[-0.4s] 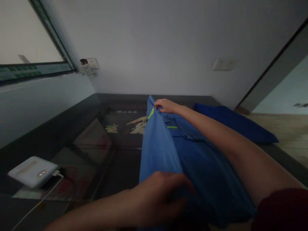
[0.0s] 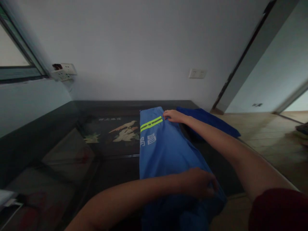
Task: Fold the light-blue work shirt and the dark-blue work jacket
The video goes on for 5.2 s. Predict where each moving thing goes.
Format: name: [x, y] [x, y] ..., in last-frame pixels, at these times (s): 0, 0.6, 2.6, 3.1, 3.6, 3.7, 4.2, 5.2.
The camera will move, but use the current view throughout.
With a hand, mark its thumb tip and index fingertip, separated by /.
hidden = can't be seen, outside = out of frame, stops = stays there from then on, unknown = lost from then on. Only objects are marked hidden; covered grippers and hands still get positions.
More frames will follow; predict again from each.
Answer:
light-blue work shirt: [171, 160] [174, 160] [173, 156] [173, 152] stops
left hand: [213, 195]/[217, 193] outside/[235, 218] [153, 111]/[152, 114] [150, 112]/[149, 112] [151, 109]/[150, 110] [151, 109]/[149, 111] [150, 110]/[149, 111] [155, 108]/[152, 111]
right hand: [170, 119]/[165, 121] [182, 132]/[179, 132] [176, 120]/[178, 122] [177, 120]/[178, 116] stops

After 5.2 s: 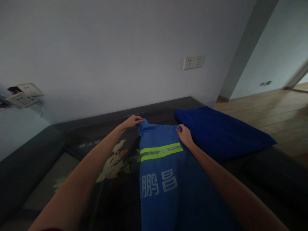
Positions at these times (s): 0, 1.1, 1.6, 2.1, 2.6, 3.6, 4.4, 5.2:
light-blue work shirt: [176, 182] [175, 181] [174, 183] [174, 183] [174, 182] [175, 184] [170, 179] [163, 172]
left hand: [144, 122]/[142, 124] [149, 124]/[148, 122] [148, 126]/[148, 127] [144, 136]/[148, 134] [146, 128]/[145, 129] [144, 130]/[142, 131] [131, 128]/[129, 127] [133, 129]/[132, 123]
right hand: [177, 129]/[176, 127] [178, 129]/[176, 127] [178, 129]/[176, 127] [177, 130]/[175, 128] [177, 129]/[176, 128] [176, 128]/[175, 126] [166, 125]/[166, 121] [158, 122]/[159, 115]

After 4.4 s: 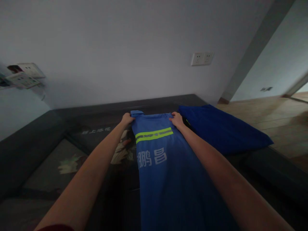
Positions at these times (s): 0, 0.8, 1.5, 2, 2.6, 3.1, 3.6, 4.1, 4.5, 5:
light-blue work shirt: [169, 169] [164, 162] [165, 167] [160, 160] [160, 161] [157, 157] [157, 160] stops
left hand: [134, 119]/[133, 118] [137, 120]/[136, 114] [145, 130]/[140, 123] [143, 121]/[140, 115] [142, 119]/[140, 116] [136, 112]/[138, 111] [138, 110]/[135, 113] [137, 111]/[135, 112] [137, 112]/[135, 113] [135, 114]/[134, 112]
right hand: [170, 119]/[170, 116] [163, 115]/[163, 109] [155, 127]/[158, 121] stops

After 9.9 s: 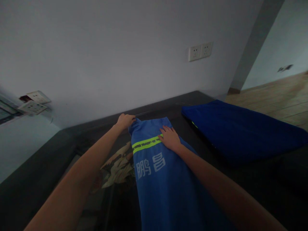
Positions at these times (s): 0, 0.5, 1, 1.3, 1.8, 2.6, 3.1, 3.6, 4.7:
light-blue work shirt: [164, 173] [164, 173] [164, 174] [164, 173] [164, 174] [169, 175] [171, 175] [170, 173] [167, 166]
left hand: [136, 120]/[134, 120] [136, 122]/[134, 122] [132, 121]/[128, 127] [132, 119]/[131, 121] [133, 122]/[131, 118] [132, 130]/[130, 125] [136, 135]/[132, 139] [134, 135]/[133, 138] [142, 128]/[140, 122]
right hand: [159, 135]/[160, 129] [159, 135]/[160, 129] [159, 136]/[160, 129] [159, 136]/[160, 129] [159, 135]/[160, 130] [164, 127]/[165, 122] [170, 131]/[171, 129] [168, 131]/[170, 127] [156, 132]/[159, 126]

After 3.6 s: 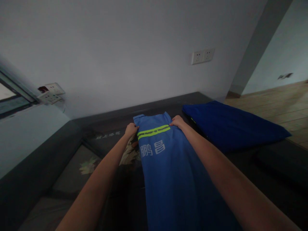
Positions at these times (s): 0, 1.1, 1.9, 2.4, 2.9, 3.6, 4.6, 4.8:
light-blue work shirt: [168, 163] [166, 157] [173, 170] [173, 170] [173, 170] [166, 171] [170, 176] [171, 176]
left hand: [139, 127]/[137, 130] [146, 121]/[144, 117] [156, 138]/[155, 130] [156, 149]/[157, 142] [173, 214]/[180, 201] outside outside outside
right hand: [169, 125]/[171, 122] [159, 125]/[161, 121] [163, 130]/[161, 124] [171, 137]/[168, 133] [242, 192]/[228, 183] outside/[261, 215] outside outside

